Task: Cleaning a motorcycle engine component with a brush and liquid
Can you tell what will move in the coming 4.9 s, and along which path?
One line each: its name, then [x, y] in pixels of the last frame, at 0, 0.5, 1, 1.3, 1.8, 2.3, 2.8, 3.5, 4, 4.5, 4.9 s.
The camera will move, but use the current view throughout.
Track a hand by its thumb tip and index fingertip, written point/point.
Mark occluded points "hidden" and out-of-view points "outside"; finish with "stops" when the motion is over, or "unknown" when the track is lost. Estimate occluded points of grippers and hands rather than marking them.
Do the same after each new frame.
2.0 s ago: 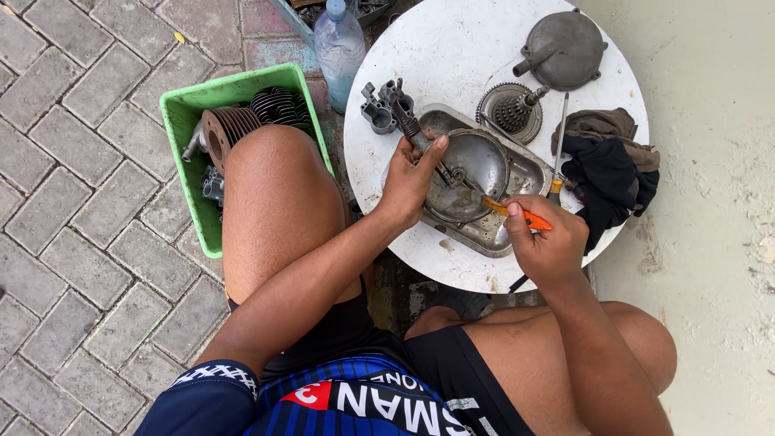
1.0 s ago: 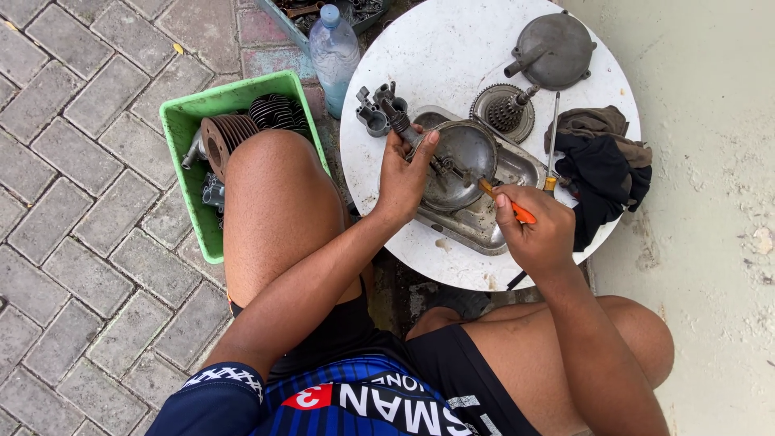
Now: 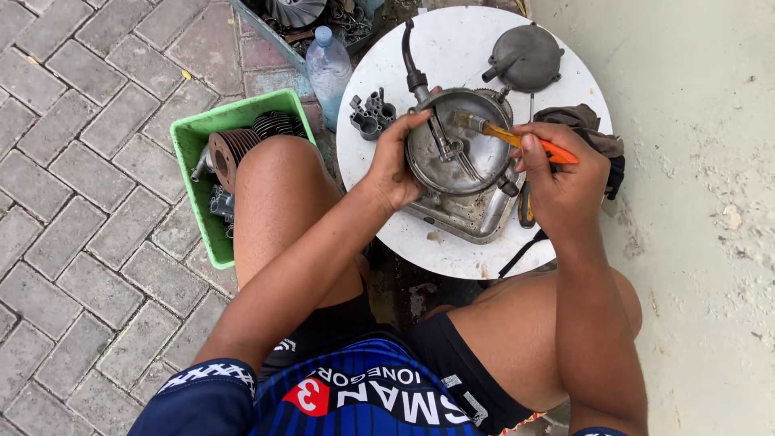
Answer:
round metal clutch cover with lever: [458, 142] [460, 194] [455, 187] [457, 191] [462, 192] [453, 180] [454, 178] [454, 180] [448, 180] [446, 179] [450, 190]
orange-handled paintbrush: [511, 138] [529, 204] [480, 204] [455, 198] [459, 209] [474, 199] [475, 199] [470, 187] [492, 195] [481, 197] [505, 190]
left hand: [426, 114]/[444, 106] [425, 169]/[433, 169] [409, 149]/[432, 143] [403, 152]/[443, 157] [417, 157]/[450, 160] [404, 158]/[417, 142] [404, 158]/[416, 140] [407, 157]/[420, 143] [409, 161]/[417, 150] [422, 164]/[414, 155] [432, 174]/[426, 160]
right hand: [526, 134]/[515, 131] [542, 172]/[530, 189] [483, 194]/[479, 201] [448, 205]/[443, 199] [457, 203]/[451, 200] [467, 198]/[465, 203] [468, 195]/[462, 199] [472, 184]/[466, 183] [479, 193]/[480, 193] [468, 205]/[475, 194] [524, 198]/[518, 191]

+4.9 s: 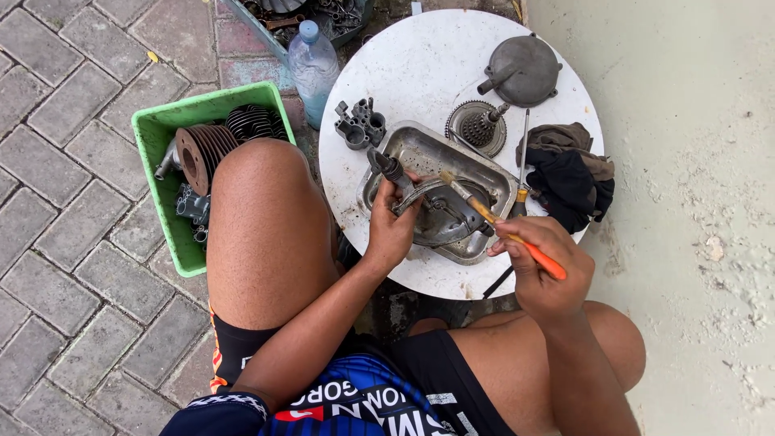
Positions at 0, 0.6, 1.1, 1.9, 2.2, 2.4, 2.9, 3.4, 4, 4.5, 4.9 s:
round metal clutch cover with lever: [438, 211] [443, 203] [439, 204] [449, 213] [449, 221] [444, 243] [440, 226] stops
orange-handled paintbrush: [499, 225] [474, 269] [499, 244] [485, 255] [535, 234] [535, 224] [528, 225] [515, 227] [497, 258] [467, 286] [451, 296]
left hand: [420, 193]/[414, 178] [414, 223]/[428, 192] [412, 227]/[426, 192] [426, 213]/[437, 189] [432, 209]/[430, 188] [440, 208]/[433, 187] [444, 213]/[451, 191] [397, 188]/[466, 201] [396, 189]/[454, 182] [411, 189]/[453, 180] [416, 198]/[458, 181]
right hand: [520, 238]/[513, 226] [484, 277]/[484, 262] [500, 264]/[500, 255] [510, 249]/[493, 243] [561, 226]/[535, 225] [571, 217]/[541, 219] [550, 219]/[530, 220] [528, 226]/[516, 222] [511, 260]/[498, 255] [469, 295]/[458, 288] [460, 299]/[449, 294]

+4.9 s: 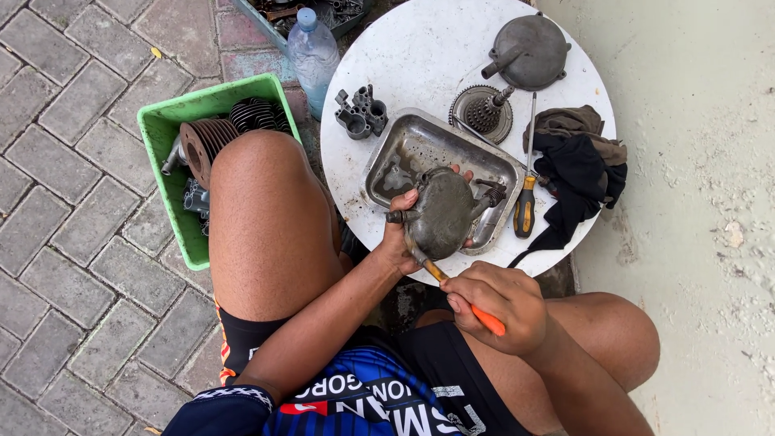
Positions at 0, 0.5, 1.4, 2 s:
round metal clutch cover with lever: [441, 213] [445, 224] [444, 230] [425, 210]
orange-handled paintbrush: [451, 287] [486, 257] [488, 249] [469, 240]
left hand: [417, 188]/[460, 170] [414, 197]/[458, 193] [414, 193]/[474, 185] [386, 181]/[456, 163]
right hand: [459, 290]/[448, 285] [493, 273]/[481, 263] [482, 228]/[476, 242] [484, 231]/[478, 232]

